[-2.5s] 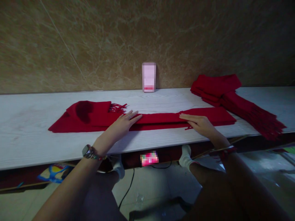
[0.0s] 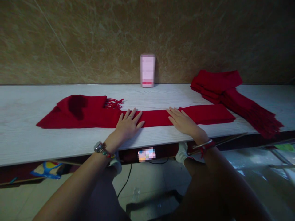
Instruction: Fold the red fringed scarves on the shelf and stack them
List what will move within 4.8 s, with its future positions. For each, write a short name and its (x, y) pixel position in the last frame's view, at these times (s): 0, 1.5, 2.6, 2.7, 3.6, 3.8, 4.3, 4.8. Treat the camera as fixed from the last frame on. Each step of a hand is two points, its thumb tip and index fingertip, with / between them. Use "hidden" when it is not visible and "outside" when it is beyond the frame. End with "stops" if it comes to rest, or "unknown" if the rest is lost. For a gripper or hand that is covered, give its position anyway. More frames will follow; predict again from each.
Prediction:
red fringed scarf: (148, 118) (132, 119) (137, 120) (135, 119) (132, 119) stops
left hand: (142, 122)/(141, 112) (124, 120)/(123, 111) (53, 107)/(52, 107) (56, 110)/(58, 112) (2, 113)/outside (5, 111)/outside (45, 112)/(59, 112) unknown
right hand: (169, 118)/(165, 110) (137, 124)/(132, 116) (143, 126)/(139, 117) (143, 126)/(139, 117) (144, 126)/(139, 117) (144, 126)/(139, 117) (145, 125)/(139, 119) (145, 125)/(138, 121)

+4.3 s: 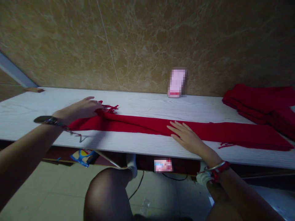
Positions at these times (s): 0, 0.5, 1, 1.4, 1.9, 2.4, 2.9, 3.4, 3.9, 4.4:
red fringed scarf: (157, 126) (157, 127) (157, 127) (158, 127) (163, 128) (163, 128) (163, 127) (172, 128) (169, 128) (164, 129)
right hand: (171, 135)/(165, 127) (172, 135)/(164, 129) (177, 134)/(164, 130) (182, 134)/(167, 131) (178, 135)/(166, 133) (171, 129)/(164, 121) (198, 131)/(194, 123) (183, 132)/(178, 123) (189, 131)/(184, 124) (177, 137)/(171, 137)

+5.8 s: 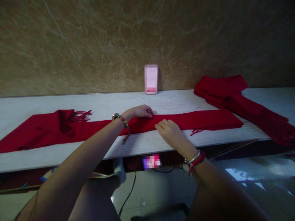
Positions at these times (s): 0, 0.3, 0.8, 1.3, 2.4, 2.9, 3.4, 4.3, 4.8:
red fringed scarf: (143, 125) (144, 123) (181, 96) (164, 124) (160, 120) (144, 116) stops
left hand: (151, 117)/(153, 117) (153, 114)/(155, 114) (205, 72)/(210, 70) (218, 122)/(219, 112) (200, 127)/(207, 117) (171, 117)/(177, 108) (174, 119)/(178, 109) (174, 118)/(178, 108) (177, 118)/(179, 111)
right hand: (158, 126)/(157, 130) (160, 124)/(158, 127) (230, 82)/(217, 77) (247, 112)/(236, 108) (242, 127)/(231, 122) (202, 110)/(191, 104) (209, 117)/(196, 108) (203, 109)/(194, 106) (205, 118)/(195, 115)

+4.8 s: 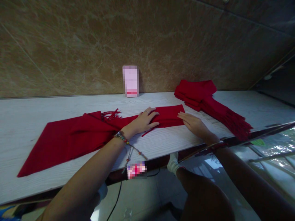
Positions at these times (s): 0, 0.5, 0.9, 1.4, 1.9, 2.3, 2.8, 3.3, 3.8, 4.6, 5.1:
red fringed scarf: (122, 123) (124, 123) (124, 123) (124, 122) (124, 123) (122, 123) (124, 123) (125, 123) (123, 123) (135, 127) (130, 128)
left hand: (157, 123)/(159, 115) (159, 119)/(161, 115) (157, 117)/(161, 114) (157, 123)/(162, 121) (159, 132)/(165, 123) (160, 135)/(165, 124) unknown
right hand: (183, 121)/(175, 118) (180, 117)/(176, 116) (181, 110)/(178, 109) (187, 121)/(177, 116) (172, 109)/(168, 105) (180, 110)/(176, 104) (179, 105)/(179, 105) (177, 109)/(174, 103) (172, 109)/(169, 103) (166, 114)/(161, 109) (144, 131)/(140, 123)

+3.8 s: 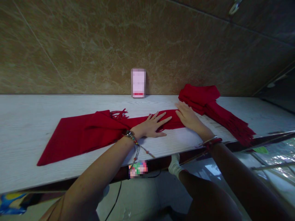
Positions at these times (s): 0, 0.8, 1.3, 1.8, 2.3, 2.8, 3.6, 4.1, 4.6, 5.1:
red fringed scarf: (129, 123) (141, 126) (136, 128) (136, 128) (134, 128) (132, 128) stops
left hand: (166, 136)/(170, 118) (121, 117)/(121, 109) (93, 124)/(93, 117) unknown
right hand: (177, 112)/(174, 105) (172, 116)/(166, 111) (149, 131)/(145, 123) (156, 129)/(151, 122) (155, 126)/(149, 126) (155, 127)/(146, 124) (155, 126)/(146, 124) (157, 129)/(148, 127) (157, 128)/(147, 126) (153, 132)/(144, 129)

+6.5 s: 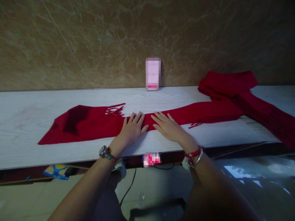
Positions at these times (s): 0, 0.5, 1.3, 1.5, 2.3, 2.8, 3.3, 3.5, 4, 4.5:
red fringed scarf: (149, 122) (150, 121) (150, 122) (148, 122) (150, 121) (140, 124) (139, 124) (142, 123) (150, 121) (156, 121)
left hand: (147, 125)/(144, 115) (141, 128)/(138, 117) (137, 126)/(134, 117) (133, 125)/(129, 116) (135, 125)/(134, 117) (118, 125)/(118, 116) (116, 123)/(115, 114) (136, 127)/(137, 117) (136, 126)/(137, 118) (150, 127)/(150, 117)
right hand: (154, 123)/(150, 116) (172, 117)/(168, 111) (169, 118)/(165, 112) (159, 117)/(155, 109) (174, 117)/(171, 110) (148, 125)/(146, 116) (148, 125)/(144, 116) (148, 127)/(143, 118) (174, 119)/(169, 112) (166, 129)/(159, 124)

